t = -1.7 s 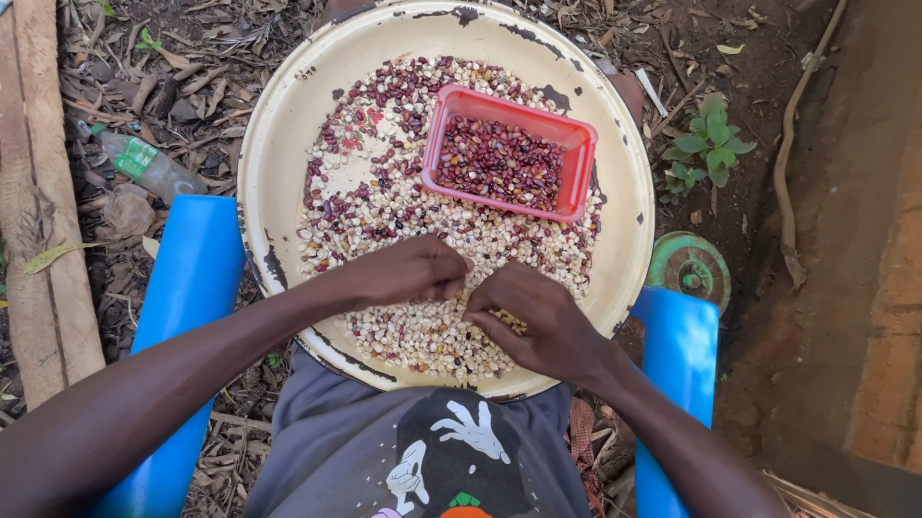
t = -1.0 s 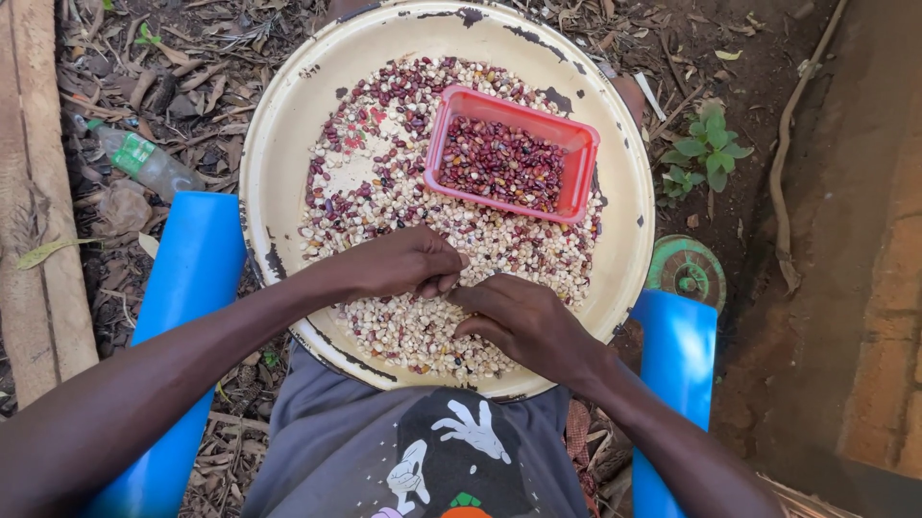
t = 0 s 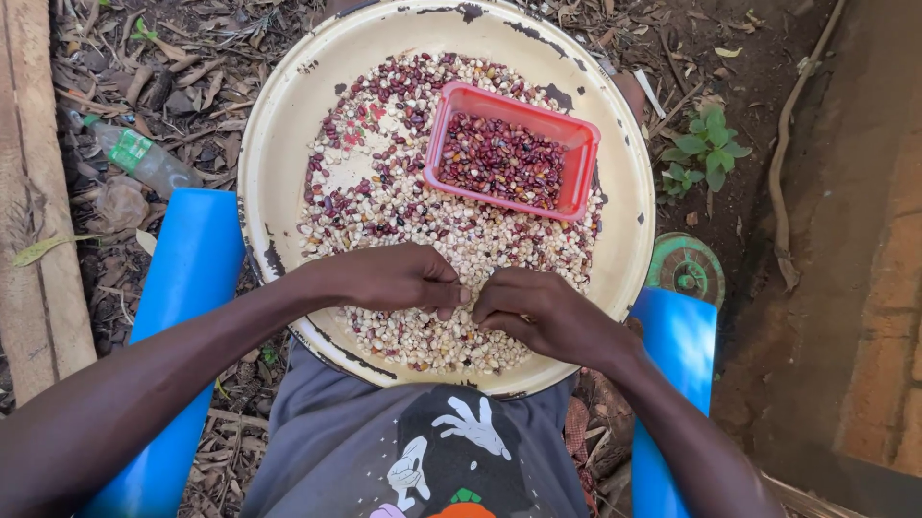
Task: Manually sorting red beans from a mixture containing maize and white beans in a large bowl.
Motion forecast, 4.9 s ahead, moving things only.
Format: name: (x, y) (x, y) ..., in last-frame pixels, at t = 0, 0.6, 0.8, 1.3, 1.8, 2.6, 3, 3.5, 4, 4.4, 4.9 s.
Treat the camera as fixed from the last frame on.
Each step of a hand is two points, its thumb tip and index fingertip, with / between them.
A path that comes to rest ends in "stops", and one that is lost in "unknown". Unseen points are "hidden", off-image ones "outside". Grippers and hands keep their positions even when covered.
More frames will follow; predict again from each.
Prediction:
left hand: (457, 293)/(441, 322) (486, 265)/(488, 313) (481, 260)/(476, 311) (557, 137)/(545, 157) (473, 256)/(488, 240) (423, 298)/(436, 291) (431, 288)/(417, 286) (438, 281)/(433, 268) (445, 281)/(439, 275) (454, 288)/(464, 281) (458, 276)/(478, 263)
right hand: (482, 326)/(485, 325) (478, 315)/(461, 303) (502, 289)/(486, 287) (561, 248)/(548, 241) (475, 318)/(461, 287) (481, 330)/(478, 322) (498, 294)/(487, 293) (470, 286)/(451, 276) (500, 274)/(493, 275) (520, 288)/(508, 287) (508, 306)/(496, 309)

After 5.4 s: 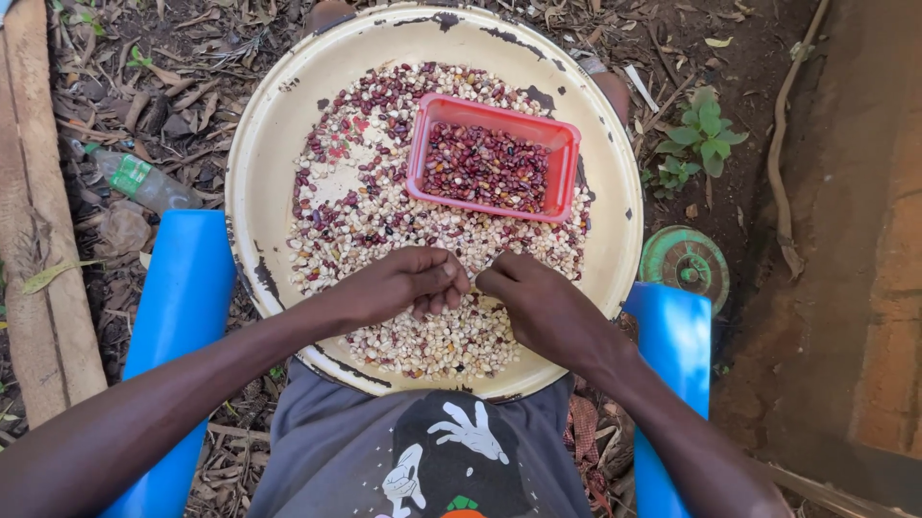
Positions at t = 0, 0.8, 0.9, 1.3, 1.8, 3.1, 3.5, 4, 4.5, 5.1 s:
left hand: (447, 268)/(461, 290) (519, 191)/(526, 162) (513, 207)/(533, 179) (475, 300)/(485, 289) (480, 279)/(473, 278) (428, 259)/(441, 276) (456, 250)/(451, 279) (418, 324)/(419, 315) (425, 262)/(431, 285) (411, 266)/(414, 271)
right hand: (510, 293)/(479, 287) (518, 291)/(508, 284) (514, 302)/(504, 297) (509, 311)/(497, 310) (510, 312)/(504, 305) (491, 295)/(488, 290) (491, 271)/(477, 273) (485, 316)/(490, 309) (516, 287)/(503, 285) (491, 278)/(473, 273)

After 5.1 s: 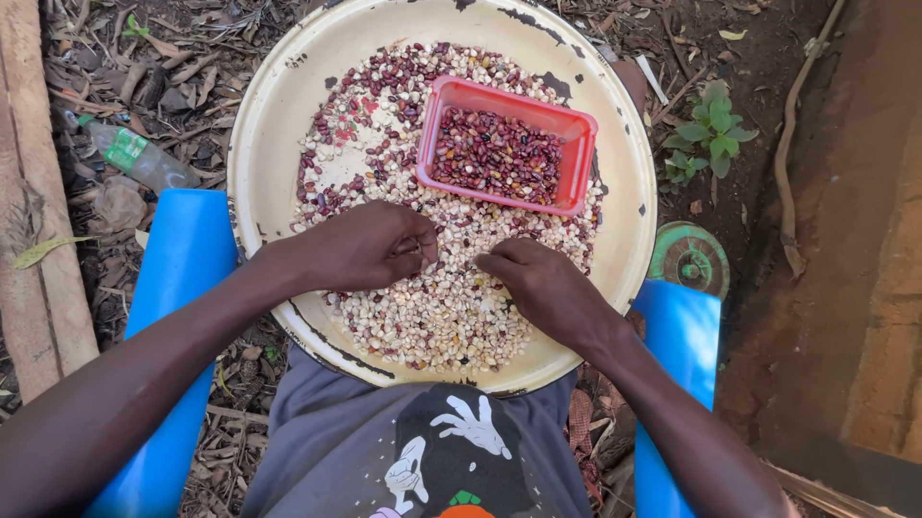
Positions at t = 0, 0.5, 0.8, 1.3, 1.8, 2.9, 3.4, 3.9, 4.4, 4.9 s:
left hand: (416, 260)/(418, 265) (431, 267)/(432, 268) (434, 267)/(434, 269) (448, 249)/(454, 272) (454, 254)/(440, 279) (399, 263)/(411, 266) (413, 306)/(409, 298) (394, 289)/(392, 278) (416, 283)/(401, 274) (411, 286)/(410, 280)
right hand: (497, 273)/(479, 268) (503, 271)/(483, 266) (487, 279)/(473, 273) (498, 276)/(485, 270) (478, 290)/(466, 282) (445, 305)/(447, 300) (458, 301)/(455, 303) (461, 303)/(446, 303) (433, 334)/(428, 327) (473, 302)/(474, 299)

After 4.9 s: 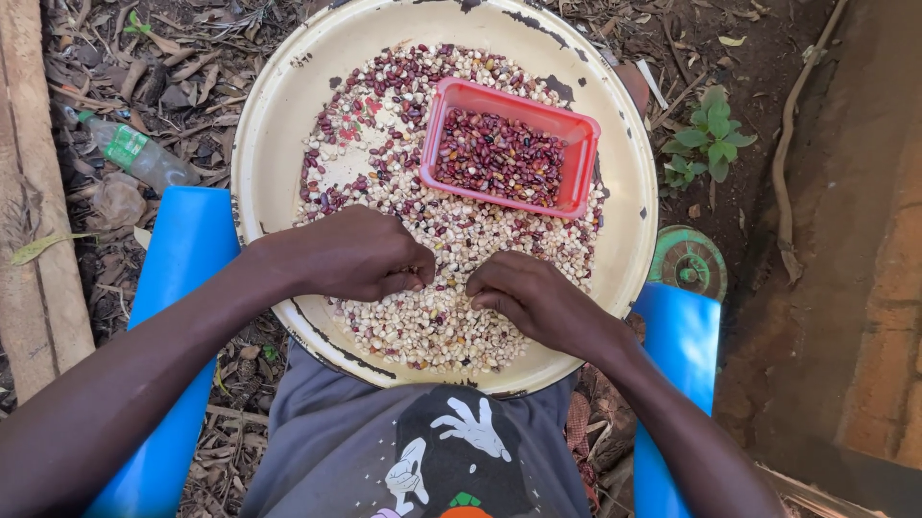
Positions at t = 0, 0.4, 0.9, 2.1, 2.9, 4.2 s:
left hand: (413, 286)/(412, 280) (429, 317)/(437, 308) (429, 319)/(429, 316) (433, 280)/(432, 275) (435, 211)/(429, 250) (426, 258)/(455, 275)
right hand: (475, 302)/(476, 300) (481, 298)/(488, 296) (483, 299)/(480, 299) (477, 284)/(475, 279) (471, 303)/(453, 300) (491, 269)/(491, 267)

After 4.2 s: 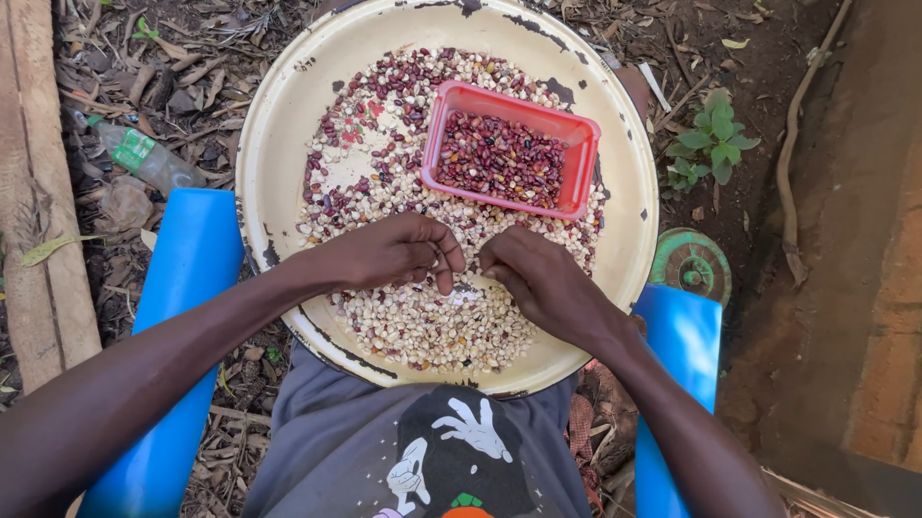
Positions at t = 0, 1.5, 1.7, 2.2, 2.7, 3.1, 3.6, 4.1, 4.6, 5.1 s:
left hand: (426, 260)/(455, 276) (452, 240)/(454, 257) (435, 292)/(441, 280) (442, 317)/(441, 300) (448, 272)/(450, 280) (443, 246)/(446, 278) (460, 235)/(456, 269) (450, 235)/(441, 272) (456, 250)/(455, 284) (461, 249)/(461, 289)
right hand: (490, 270)/(491, 268) (496, 288)/(480, 273) (535, 289)/(519, 279) (484, 308)/(475, 302) (479, 309)/(471, 305) (484, 304)/(479, 300) (490, 278)/(476, 268) (486, 300)/(479, 292) (477, 307)/(467, 302) (480, 281)/(467, 276)

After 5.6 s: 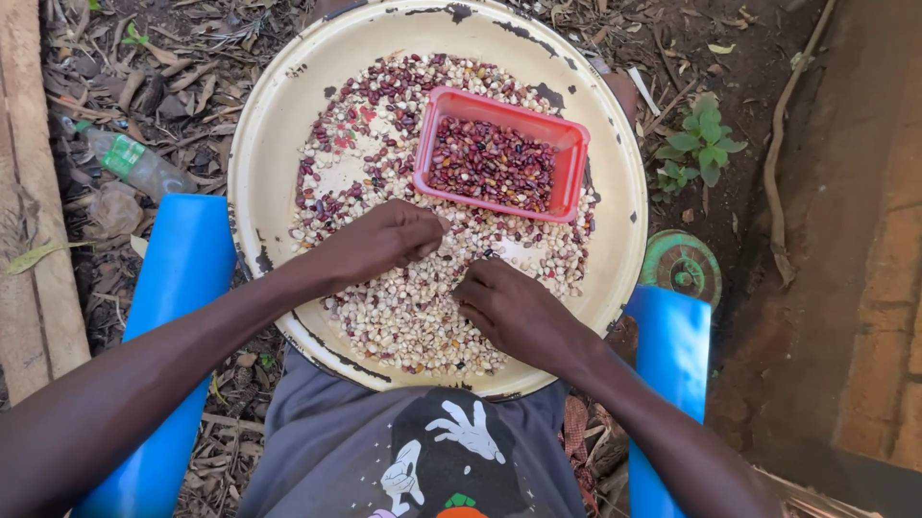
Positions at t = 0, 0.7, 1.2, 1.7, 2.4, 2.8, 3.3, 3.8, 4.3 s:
handful of red beans: hidden (440, 273) (432, 280) (424, 286) hidden hidden hidden (431, 289) hidden
left hand: (438, 223)/(430, 261) (455, 248)/(456, 283) (438, 210)/(432, 239) (459, 256)/(459, 296) (449, 231)/(440, 270) (455, 270)/(447, 302) (458, 272)/(455, 307) (463, 263)/(455, 298) (455, 257)/(433, 283)
right hand: (465, 312)/(466, 301) (475, 284)/(473, 279) (435, 322)/(423, 317) (458, 291)/(438, 279) (470, 314)/(462, 310) (482, 304)/(476, 299) (484, 304)/(471, 297) (466, 312)/(457, 302) (481, 300)/(474, 294)

